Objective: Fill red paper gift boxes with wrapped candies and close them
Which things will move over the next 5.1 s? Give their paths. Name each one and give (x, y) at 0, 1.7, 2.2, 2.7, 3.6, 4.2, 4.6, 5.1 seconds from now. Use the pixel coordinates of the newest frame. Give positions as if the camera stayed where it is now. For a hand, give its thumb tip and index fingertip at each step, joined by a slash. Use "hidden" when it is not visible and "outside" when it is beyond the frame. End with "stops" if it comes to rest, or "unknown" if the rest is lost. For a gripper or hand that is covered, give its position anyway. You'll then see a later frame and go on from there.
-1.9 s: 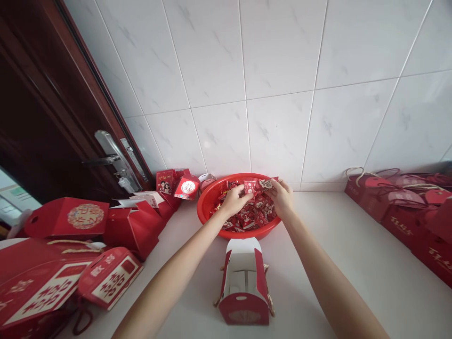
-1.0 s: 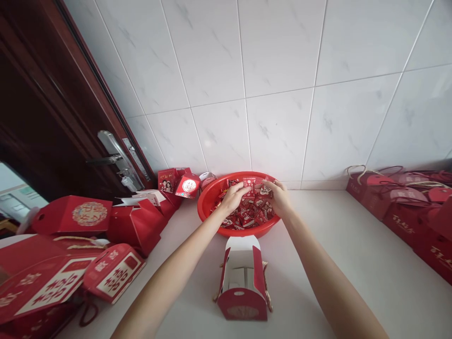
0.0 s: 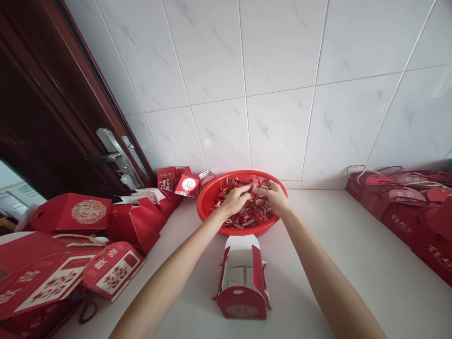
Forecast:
left hand: (250, 195)/(259, 185) (242, 194)/(237, 195) (234, 188)/(238, 189) (242, 207)/(243, 203) (240, 199)/(242, 196) (246, 226)/(237, 222) (249, 226)/(238, 224) (238, 233)/(242, 228)
right hand: (252, 188)/(258, 185) (264, 178)/(266, 179) (264, 179)/(266, 179) stops

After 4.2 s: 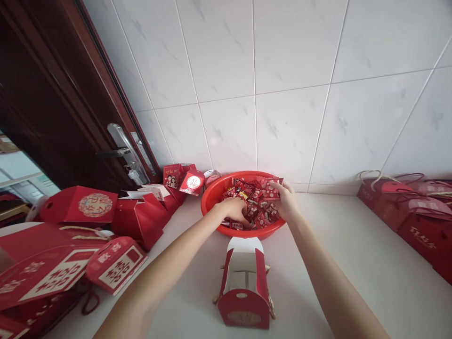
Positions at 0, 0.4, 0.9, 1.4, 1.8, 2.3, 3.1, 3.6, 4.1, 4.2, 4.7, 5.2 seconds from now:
orange-red and gold candy packet: hidden hidden hidden hidden hidden hidden (243, 213) (248, 202) (250, 194) (251, 192) (255, 190) (255, 190)
left hand: (250, 228)/(241, 223) (253, 229)/(241, 225) (241, 235)/(245, 230) (241, 239)/(241, 233) (245, 230)/(243, 225) (250, 209)/(245, 208) (246, 199)/(245, 196) (249, 204)/(246, 204) (240, 193)/(254, 193) (241, 192)/(255, 192) (253, 191)/(255, 190) (254, 193)/(257, 182)

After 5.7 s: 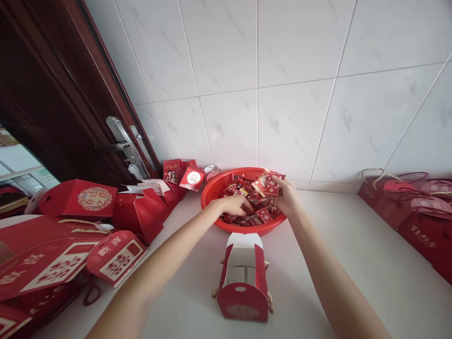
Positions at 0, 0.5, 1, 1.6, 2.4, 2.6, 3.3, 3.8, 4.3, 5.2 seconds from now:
left hand: (242, 213)/(253, 214) (248, 220)/(250, 209) (245, 219)/(246, 213) (242, 196)/(239, 192) (242, 202)/(243, 198) (237, 204)/(247, 198) (243, 222)/(245, 220) (243, 228)/(245, 225) (243, 228)/(241, 227) (242, 230)/(237, 222)

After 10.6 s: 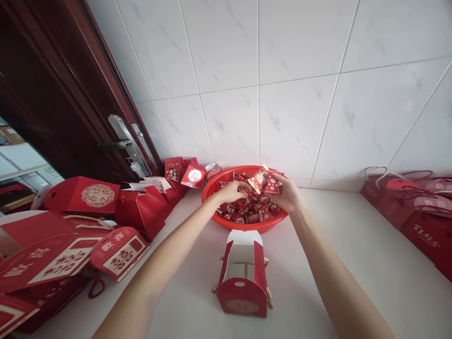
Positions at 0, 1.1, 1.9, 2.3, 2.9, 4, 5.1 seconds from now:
bunch of red wrapped candies: (273, 184) (275, 183) (275, 183) (271, 184) (270, 185) (263, 186) (244, 246)
orange-red and gold candy packet: (258, 180) (259, 180) (258, 180) (257, 182) (257, 185) (249, 191) (248, 256)
small red and white wrapped candy: hidden hidden (240, 181) (242, 186) (239, 176) (236, 194) hidden
left hand: (246, 196)/(252, 194) (245, 192)/(251, 194) (243, 179)/(248, 173) (249, 184)/(254, 180) (248, 178)/(244, 170) (240, 200)/(239, 184) (213, 263)/(215, 273)
right hand: (270, 174)/(270, 172) (272, 173)/(272, 171) (272, 174)/(272, 171) (270, 173)/(270, 172) (266, 177)/(268, 175) (255, 177)/(255, 177) (235, 236)/(251, 237)

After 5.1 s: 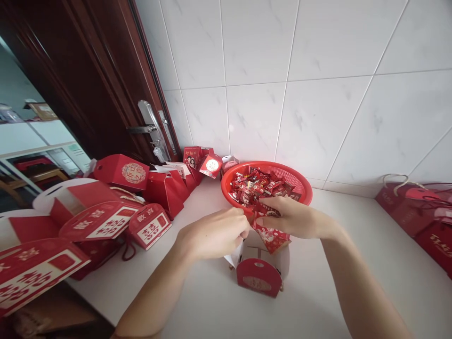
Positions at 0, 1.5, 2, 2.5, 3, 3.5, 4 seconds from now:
bunch of red wrapped candies: (271, 227) (257, 253) (258, 255) (257, 261) (256, 264) (254, 259) (254, 259)
left hand: (237, 241)/(238, 250) (250, 291)/(247, 256) (246, 285)/(241, 255) (246, 281)/(239, 252) (243, 288)/(248, 251) (243, 274)/(249, 243) (245, 281)/(241, 253)
right hand: (259, 220)/(275, 221) (258, 238)/(263, 231) (260, 238)/(269, 240) (256, 242)/(266, 248) (250, 251)/(255, 246) (265, 262)/(263, 252) (278, 253)/(273, 247)

